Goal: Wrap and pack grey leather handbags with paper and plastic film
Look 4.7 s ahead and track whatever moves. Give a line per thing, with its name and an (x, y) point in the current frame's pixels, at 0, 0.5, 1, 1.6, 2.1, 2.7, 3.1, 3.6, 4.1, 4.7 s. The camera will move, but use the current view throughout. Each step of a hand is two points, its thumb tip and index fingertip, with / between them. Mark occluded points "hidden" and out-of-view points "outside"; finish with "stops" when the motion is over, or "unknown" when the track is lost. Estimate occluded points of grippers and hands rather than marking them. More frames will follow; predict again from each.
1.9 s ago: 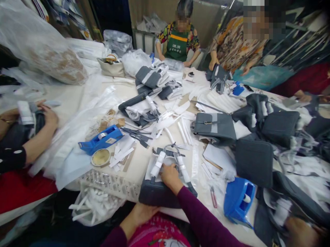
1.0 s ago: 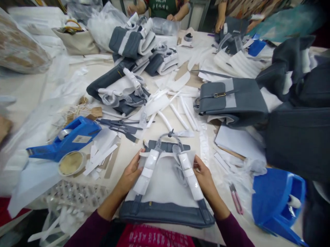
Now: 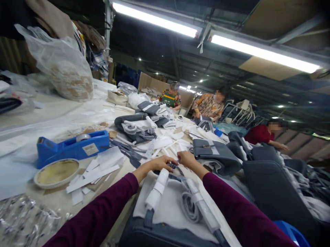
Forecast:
small brown hang tag: hidden hidden hidden hidden hidden hidden hidden (153, 119) (200, 144) (262, 199)
small white paper piece: hidden hidden (174, 162) (165, 164) hidden hidden hidden hidden hidden hidden
left hand: (174, 174)/(180, 167) (170, 171)/(174, 169) (173, 167)/(173, 166) (163, 170)/(165, 167) (161, 168)/(165, 168) (128, 137)/(128, 136) (121, 133)/(123, 134) (146, 116)/(147, 118) (189, 156)/(185, 151) (250, 193)/(229, 163)
right hand: (181, 163)/(179, 161) (166, 155)/(164, 155) (173, 167)/(173, 160) (165, 163)/(162, 164) (159, 160)/(157, 160) (170, 154)/(171, 156) (179, 158)/(179, 161) (181, 142)/(180, 134) (210, 145)/(205, 142) (258, 190)/(247, 181)

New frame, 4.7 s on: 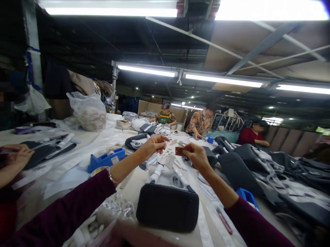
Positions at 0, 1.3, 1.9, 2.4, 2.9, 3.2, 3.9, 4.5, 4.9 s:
small brown hang tag: (180, 151) (182, 155) hidden hidden (177, 158) (174, 160) (174, 160) (182, 161) (184, 169)
left hand: (168, 145)/(168, 142) (173, 156)/(174, 157) (169, 166)/(172, 167) (170, 168)/(171, 164) (171, 160)/(171, 157) (169, 158)/(168, 156) (173, 159)/(175, 155) (173, 167)/(177, 166) (167, 160)/(170, 159)
right hand: (184, 151)/(183, 150) (177, 151)/(179, 153) (172, 167)/(173, 167) (173, 167)/(171, 167) (177, 160)/(175, 158) (176, 161)/(176, 161) (174, 162)/(174, 161) (182, 161)/(181, 161) (186, 166)/(186, 165)

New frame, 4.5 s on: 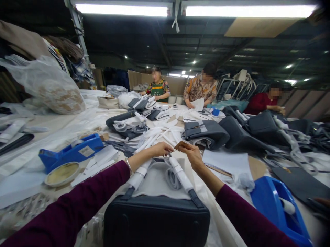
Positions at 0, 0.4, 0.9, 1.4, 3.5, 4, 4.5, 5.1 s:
grey leather handbag with wrapped straps: (158, 204) (158, 204) (160, 208) (162, 210) (155, 211) (151, 203) (152, 205) (155, 205)
small brown hang tag: (179, 146) (182, 156) hidden hidden hidden hidden hidden hidden
left hand: (167, 155)/(174, 153) (157, 147)/(163, 144) (117, 197)/(122, 187) (142, 232)/(139, 205) unknown
right hand: (179, 148)/(177, 147) (185, 152)/(186, 150) (167, 194)/(154, 190) (159, 194)/(149, 198) (132, 224)/(138, 210) (220, 234)/(208, 224) (201, 224)/(195, 222) (199, 213)/(196, 202)

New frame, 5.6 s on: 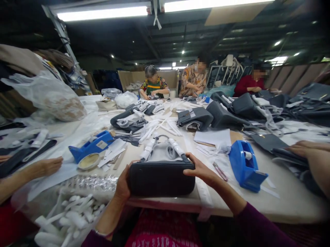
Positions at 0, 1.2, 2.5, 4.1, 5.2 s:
left hand: (132, 166)/(138, 162) (144, 162)/(140, 164) (152, 153)/(149, 147) unknown
right hand: (186, 171)/(182, 157) (176, 160)/(180, 158) (160, 158)/(155, 154) (162, 157)/(158, 153) unknown

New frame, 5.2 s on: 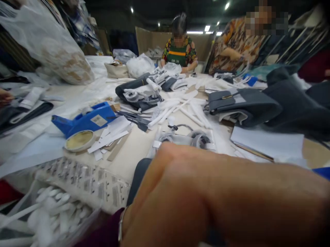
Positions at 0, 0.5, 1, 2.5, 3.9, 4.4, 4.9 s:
grey leather handbag with wrapped straps: hidden (179, 163) (173, 168) (178, 183) (180, 186) (180, 190) (180, 193)
long translucent white wrapping strip: hidden hidden hidden (249, 233) outside outside hidden

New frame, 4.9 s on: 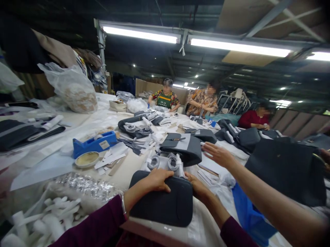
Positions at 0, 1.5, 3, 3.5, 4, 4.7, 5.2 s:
grey leather handbag with paper-lined flap: (181, 147) (186, 147) (184, 125) (156, 123) (130, 121) stops
right hand: (182, 180)/(179, 180) (168, 146)/(166, 140) (183, 118)/(185, 116) unknown

